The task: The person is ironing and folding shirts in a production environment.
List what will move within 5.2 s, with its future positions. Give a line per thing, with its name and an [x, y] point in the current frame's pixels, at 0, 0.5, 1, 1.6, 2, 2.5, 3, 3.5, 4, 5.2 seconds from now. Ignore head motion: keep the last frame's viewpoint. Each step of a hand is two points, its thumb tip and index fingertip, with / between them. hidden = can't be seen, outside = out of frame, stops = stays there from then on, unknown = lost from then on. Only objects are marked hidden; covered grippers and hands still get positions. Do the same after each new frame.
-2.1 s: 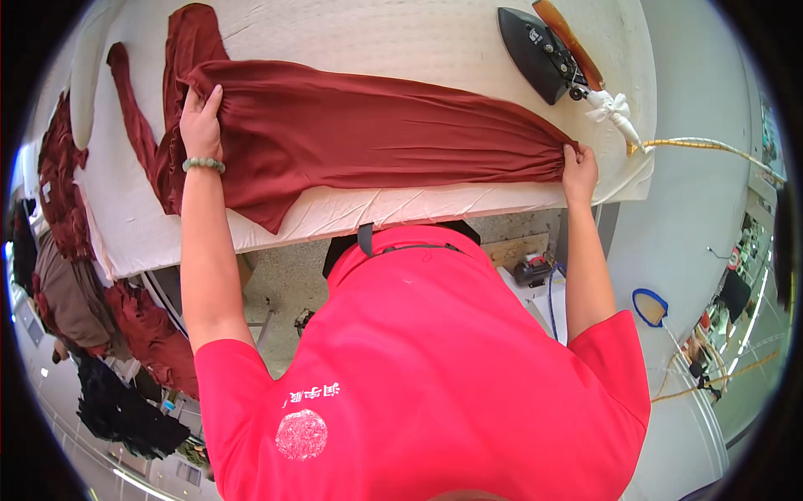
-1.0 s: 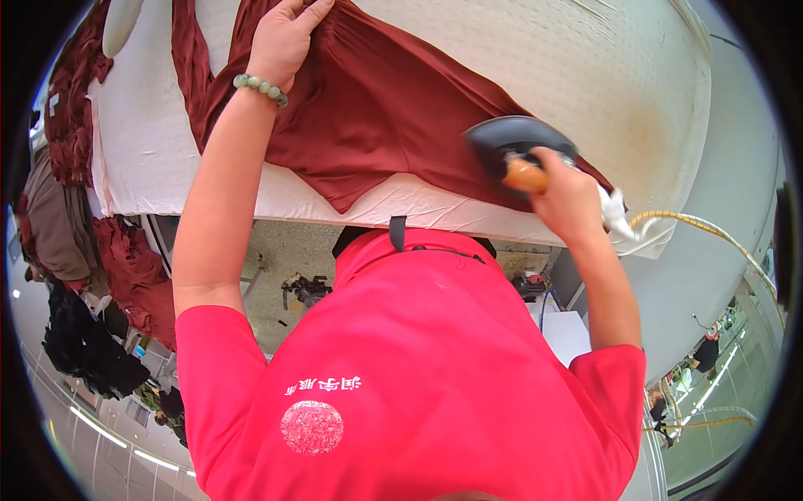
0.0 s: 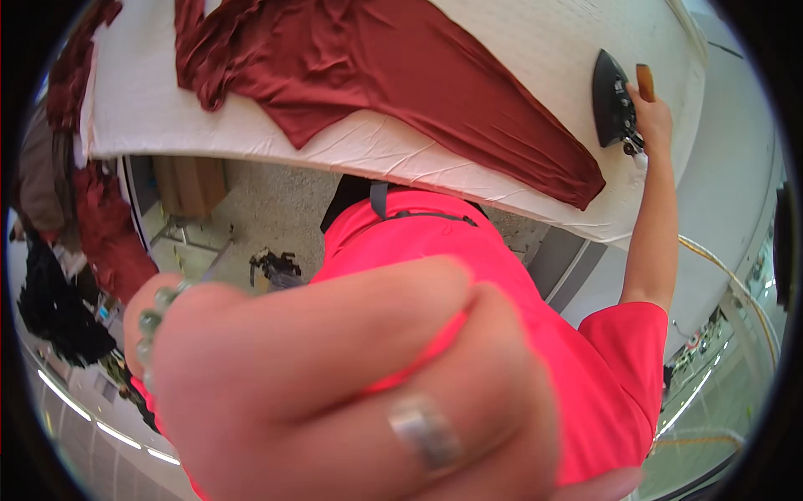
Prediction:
dark red long-sleeved blouse: [364, 69] [364, 69] [327, 26] [471, 137] outside outside outside outside [370, 39] outside
left hand: [488, 386]/[523, 379] [205, 61]/[192, 39] [192, 53]/[185, 44] [166, 208]/[166, 156] outside [237, 72]/[219, 46] [256, 78]/[252, 68] [92, 76]/[106, 58] [75, 86]/[84, 66] unknown
right hand: [627, 85]/[637, 103] [616, 60]/[640, 52] outside [663, 95]/[668, 88] unknown

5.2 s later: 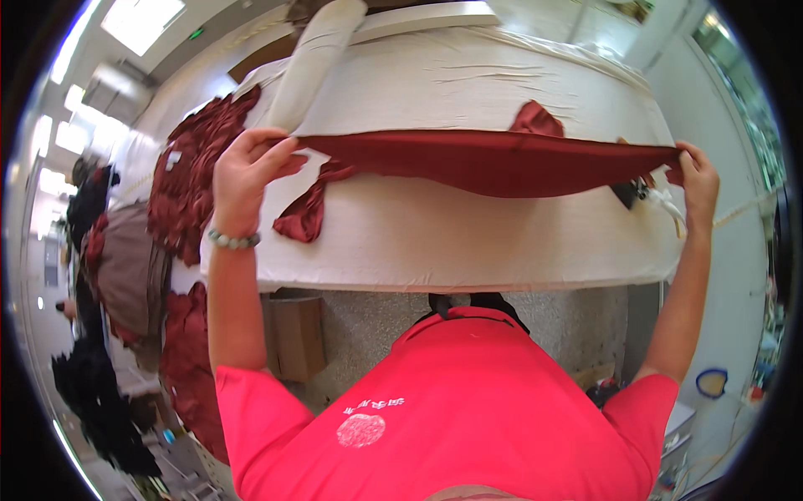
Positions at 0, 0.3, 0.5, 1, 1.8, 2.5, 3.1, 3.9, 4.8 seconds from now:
dark red long-sleeved blouse: [489, 160] [473, 161] [467, 166] [482, 104] [517, 145] [478, 51] [486, 88] [479, 158] [481, 148]
left hand: [286, 141]/[285, 134] [285, 152]/[284, 144] [285, 153]/[287, 146] [209, 87]/[225, 68] [157, 88]/[175, 62] outside [338, 144]/[345, 146] [362, 253]/[366, 253] [342, 107]/[334, 105]
right hand: [682, 150]/[675, 142] [682, 149]/[676, 140] [680, 149]/[673, 139] [713, 110]/[703, 95] [756, 135]/[747, 111] outside [632, 134]/[625, 133] [616, 226]/[613, 228] [537, 128]/[532, 121]

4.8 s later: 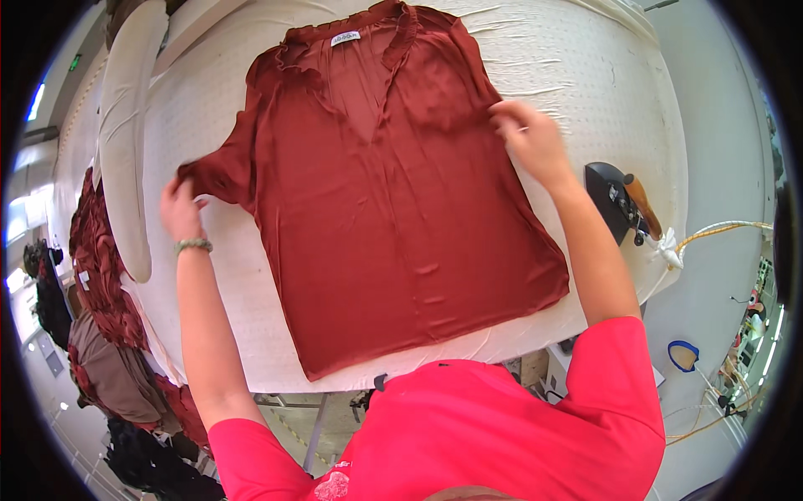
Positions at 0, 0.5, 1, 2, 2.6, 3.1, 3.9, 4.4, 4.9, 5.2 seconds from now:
dark red long-sleeved blouse: [395, 194] [396, 198] [399, 207] [385, 190] [386, 187] [384, 187] [386, 188] [396, 220] [402, 262] [399, 263]
left hand: [187, 180]/[179, 174] [380, 145]/[383, 113] [388, 142]/[386, 105] [288, 47]/[281, 40] [280, 38]/[264, 39] [300, 73]/[304, 58] [323, 57]/[326, 43] [338, 88]/[367, 69] [411, 343]/[416, 331] [428, 325]/[426, 316]
right hand: [491, 142]/[480, 125] [469, 130]/[453, 101] [472, 112]/[464, 100] [402, 30]/[416, 21] [406, 27]/[415, 22] [401, 43]/[394, 32] [368, 31]/[370, 27] [418, 345]/[410, 335] [448, 364]/[448, 356] [457, 361]/[458, 352]

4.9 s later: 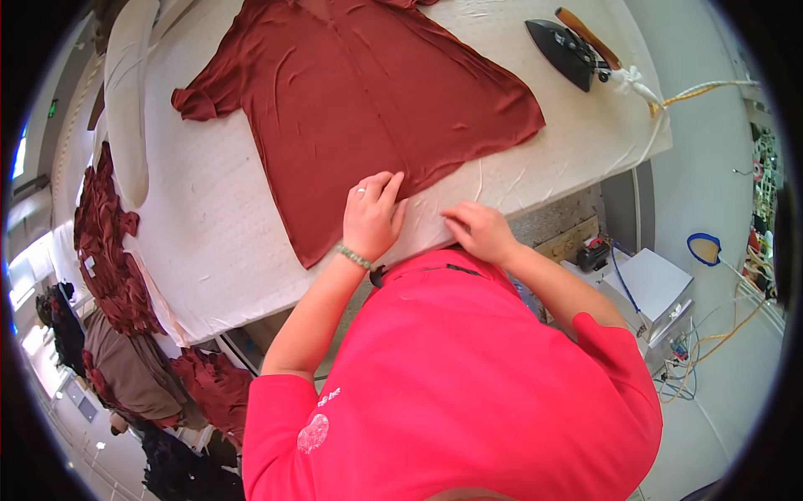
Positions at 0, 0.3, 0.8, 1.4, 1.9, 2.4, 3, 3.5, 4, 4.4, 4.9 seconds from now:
dark red long-sleeved blouse: [370, 100] [370, 110] [377, 98] [387, 95] [389, 96] [389, 100] [384, 119] [356, 138] [358, 138] [372, 127] [363, 121]
left hand: [400, 199]/[402, 179] [416, 183]/[411, 172] [415, 190]/[412, 187] [409, 190]/[408, 189] [412, 196]/[414, 189] [412, 200]/[413, 195] [303, 245]/[288, 247] [289, 261]/[289, 265] [340, 204]/[338, 190] [396, 165]/[393, 137] [408, 199]/[412, 185]
right hand: [447, 225]/[445, 217] [457, 224]/[456, 215] [477, 164]/[469, 153] [540, 111]/[538, 102] [553, 123]/[544, 121] [542, 127]/[537, 123] [420, 186]/[427, 177] [422, 186]/[438, 176] [428, 164]/[436, 158] [441, 197]/[436, 195] [435, 199]/[428, 183]

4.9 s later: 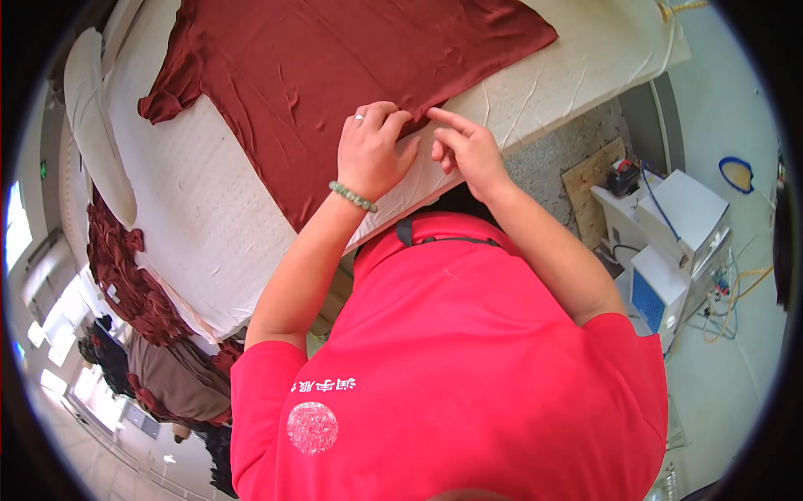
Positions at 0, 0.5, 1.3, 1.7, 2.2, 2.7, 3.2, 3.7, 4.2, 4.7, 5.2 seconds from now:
dark red long-sleeved blouse: [333, 63] [319, 50] [328, 54] [329, 61] [328, 59] [329, 66] [331, 55] [321, 48] [314, 26] [316, 19] [312, 18]
left hand: [406, 137]/[407, 119] [391, 103]/[390, 96] outside outside outside outside outside [250, 76]/[230, 58] [258, 26]/[246, 7] outside outside
right hand: [438, 130]/[427, 115] [437, 127]/[426, 109] [415, 120]/[420, 135] [417, 130]/[418, 138] [410, 122]/[415, 137] [416, 123]/[419, 142] [418, 132]/[427, 153] [355, 1]/outside outside [276, 29]/outside [277, 36]/outside

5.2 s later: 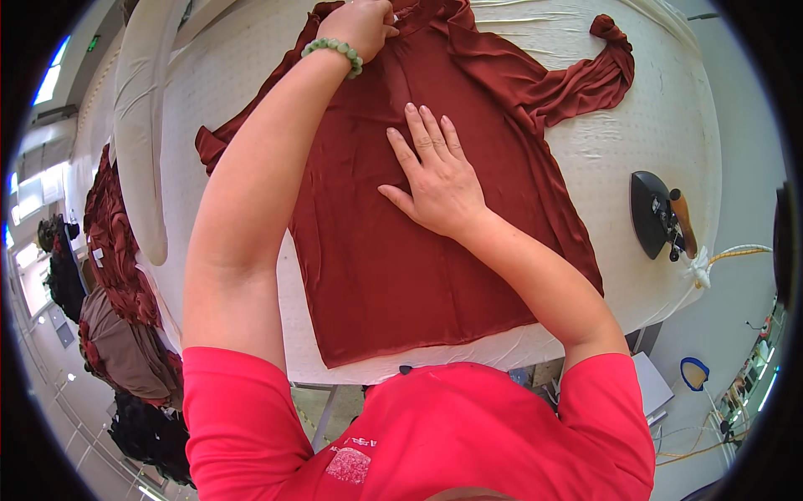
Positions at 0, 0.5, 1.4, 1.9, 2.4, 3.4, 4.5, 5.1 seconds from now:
dark red long-sleeved blouse: [427, 182] [427, 181] [440, 243] [436, 254] [429, 239] [422, 254] [412, 254] [412, 256]
left hand: [393, 30]/[380, 20] [366, 41]/[378, 28] [424, 212]/[435, 180] [423, 326]/[427, 311] [418, 301]/[418, 286] [450, 313]/[451, 306] [453, 311]/[455, 305] [457, 314]/[456, 304]
right hand: [386, 187]/[394, 130] [386, 187]/[396, 130] [479, 283]/[476, 255] [459, 323]/[455, 305] [454, 282]/[463, 256] [472, 336]/[471, 320] [464, 323]/[455, 325] [466, 321]/[454, 325]

